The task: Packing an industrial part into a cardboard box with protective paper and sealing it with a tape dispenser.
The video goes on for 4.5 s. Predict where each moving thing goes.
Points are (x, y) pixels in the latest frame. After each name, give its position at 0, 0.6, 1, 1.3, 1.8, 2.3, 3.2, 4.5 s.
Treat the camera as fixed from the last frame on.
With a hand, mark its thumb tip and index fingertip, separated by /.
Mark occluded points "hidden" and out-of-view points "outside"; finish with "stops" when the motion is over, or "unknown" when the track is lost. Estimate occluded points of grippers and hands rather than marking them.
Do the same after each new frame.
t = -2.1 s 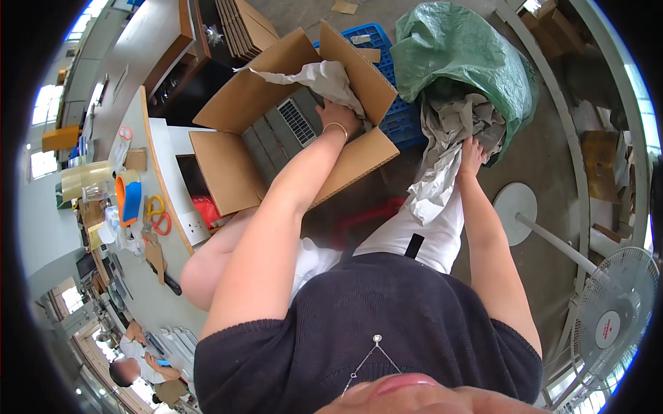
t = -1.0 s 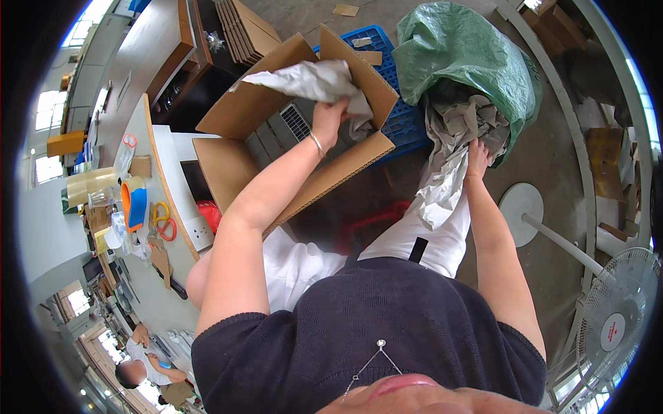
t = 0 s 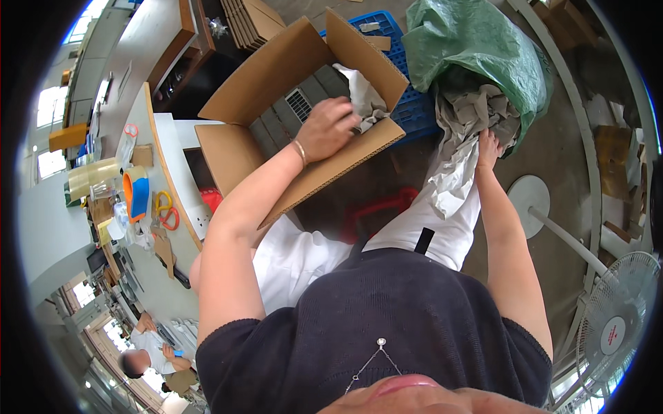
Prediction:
small crumpled packing paper piece: (364, 98) (377, 113) (377, 112) (372, 110) (378, 113) (376, 112) (370, 109) hidden
pale crumpled packing paper strip: (453, 181) (453, 181) (453, 181) (453, 181) (453, 181) (453, 181) (446, 208) (451, 149)
large crumpled grey paper sheet: (477, 116) (477, 116) (477, 116) (477, 116) (477, 116) (477, 116) (477, 116) (465, 96)
left hand: (349, 131)/(357, 117) (369, 124)/(368, 121) (369, 122)/(372, 109) (360, 133)/(367, 120) (373, 130)/(372, 125) (378, 124)/(380, 122) (460, 173)/(456, 157) (433, 138)/(436, 127)
right hand: (483, 138)/(483, 135) (483, 139)/(484, 137) (483, 145)/(483, 135) (483, 142)/(483, 134) (484, 141)/(485, 137) (485, 140)/(485, 135) (452, 168)/(447, 141) (456, 127)/(459, 115)

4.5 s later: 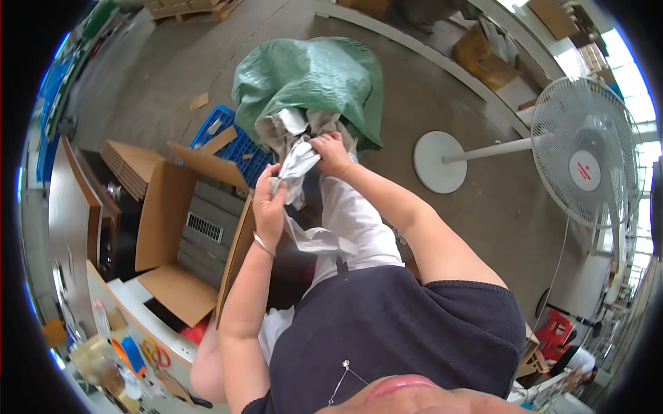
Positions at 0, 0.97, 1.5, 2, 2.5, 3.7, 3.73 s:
pale crumpled packing paper strip: (294, 181) (180, 175) (219, 188) (218, 190) (222, 186) (191, 210) (191, 210)
large crumpled grey paper sheet: (306, 127) (326, 140) (329, 143) (330, 141) (329, 139) (335, 117) (342, 111)
left hand: (284, 183)/(282, 172) (122, 187)/(120, 178) (250, 201)/(248, 200) (250, 199)/(250, 196) (238, 194)/(227, 184) (240, 203)/(227, 185) (246, 200)/(232, 181)
right hand: (314, 156)/(309, 145) (339, 137)/(337, 130) (337, 138)/(339, 130) (334, 139)/(338, 131) (335, 139)/(339, 130) (364, 117)/(351, 121) (374, 110)/(360, 114)

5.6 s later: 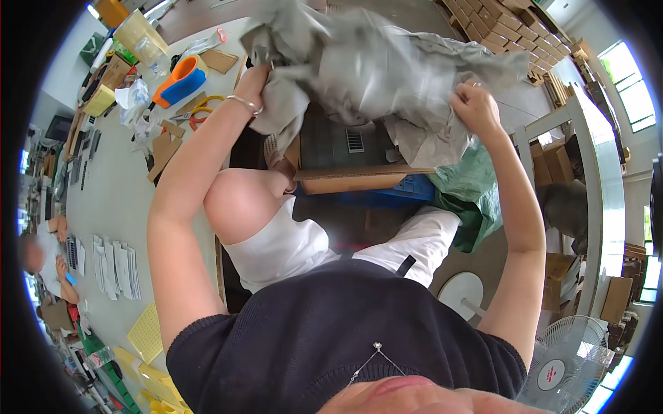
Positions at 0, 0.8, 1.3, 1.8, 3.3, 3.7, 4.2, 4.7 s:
large crumpled grey paper sheet: (368, 78) (354, 101) (353, 130) (351, 146) (361, 131) (352, 124) stops
left hand: (277, 69)/(286, 74) (322, 87)/(296, 79) (333, 130)/(339, 107) (334, 133)/(335, 117) (332, 160)/(333, 142) (330, 168)/(326, 148) (322, 160)/(332, 142) (359, 162)/(362, 135)
right hand: (449, 97)/(456, 100) (408, 98)/(408, 101) (370, 135)/(370, 99) (371, 139)/(361, 123) (344, 165)/(336, 140) (365, 173)/(358, 166) (357, 168)/(353, 165) (407, 170)/(402, 159)

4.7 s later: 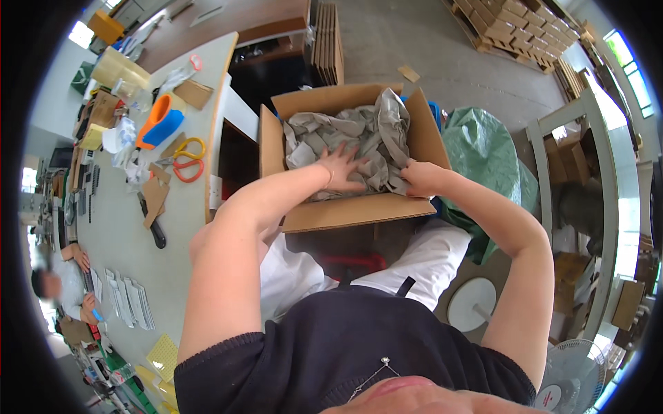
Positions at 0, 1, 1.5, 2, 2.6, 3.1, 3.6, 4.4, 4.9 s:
large crumpled grey paper sheet: (352, 145) (353, 158) (350, 158) (348, 154) (358, 155) stops
large crumpled grey paper sheet: hidden hidden hidden hidden hidden hidden (485, 196) (493, 218) (568, 204)
left hand: (359, 186)/(362, 154) (347, 149)/(325, 121) (345, 164)/(325, 140) (340, 190)/(331, 152) (327, 191)/(320, 152) (341, 191)/(343, 152) (307, 192)/(314, 152) (317, 190)/(317, 152) (335, 180)/(326, 149)
right hand: (411, 192)/(407, 179) (377, 154)/(374, 123) (374, 153)/(373, 124) (375, 196)/(366, 165) (368, 158)/(365, 148) (510, 184)/(512, 181) (481, 173)/(486, 163) (515, 191)/(509, 187) (613, 196)/(606, 182)

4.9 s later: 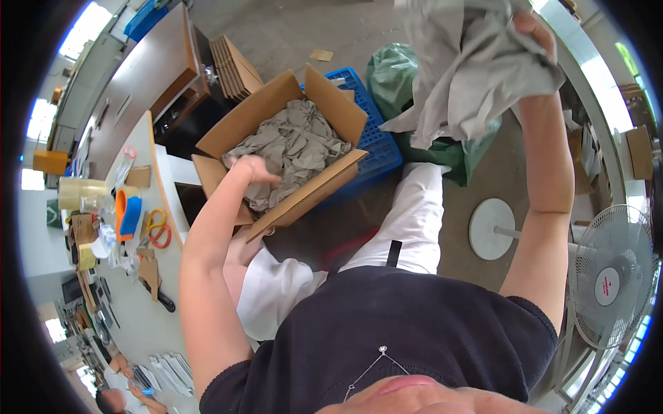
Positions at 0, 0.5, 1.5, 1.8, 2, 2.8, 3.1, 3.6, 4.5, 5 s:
large crumpled grey paper sheet: (471, 67) (201, 73) (273, 146) (258, 157) (251, 156) (280, 154) (271, 156) (274, 156) (278, 148) (280, 149)
green woven sack: (406, 93) (406, 93) (406, 93) (406, 93) (406, 93) (406, 93) (406, 93) (406, 93) (406, 93) (421, 101)
left hand: (280, 184)/(263, 162) (245, 82)/(238, 58) (256, 172)/(252, 162) (227, 129)/(240, 101) (212, 122)/(214, 111) (281, 154)/(261, 135) (271, 157)/(254, 140) (275, 160)/(246, 153) (265, 169)/(240, 155) (254, 172)/(233, 159)

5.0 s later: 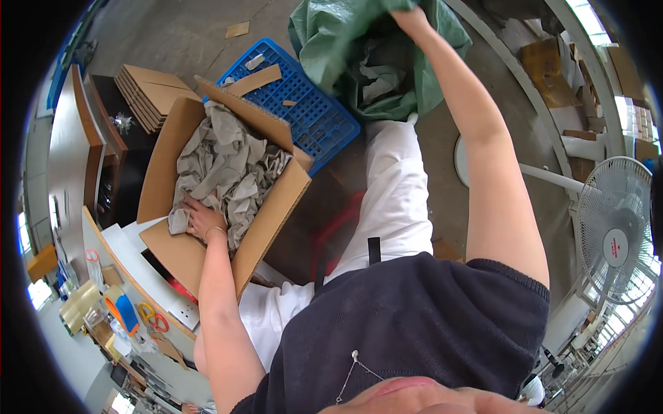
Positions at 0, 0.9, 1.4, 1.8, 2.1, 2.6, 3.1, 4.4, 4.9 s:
big bundle of crumpled grey paper: (380, 81) hidden hidden (386, 103) (380, 73) (368, 63) (351, 55) (327, 60) (204, 179)
green woven sack: (373, 50) (374, 49) (368, 47) (368, 46) (348, 27) (273, 37) stops
left hand: (211, 196)/(184, 194) (224, 203)/(192, 201) (225, 191)/(192, 191) (225, 185)/(192, 185) (214, 185)/(193, 183) (355, 120)/(298, 81) (294, 68)/(289, 68) (107, 124)/(108, 114) (80, 271)/(80, 259)
right hand: (394, 9)/(389, 5) (337, 51)/(329, 46) (366, 45)/(354, 41) (364, 39)/(352, 34) (397, 12)/(386, 11) outside outside (473, 99)/(473, 97) (482, 46)/(497, 37)

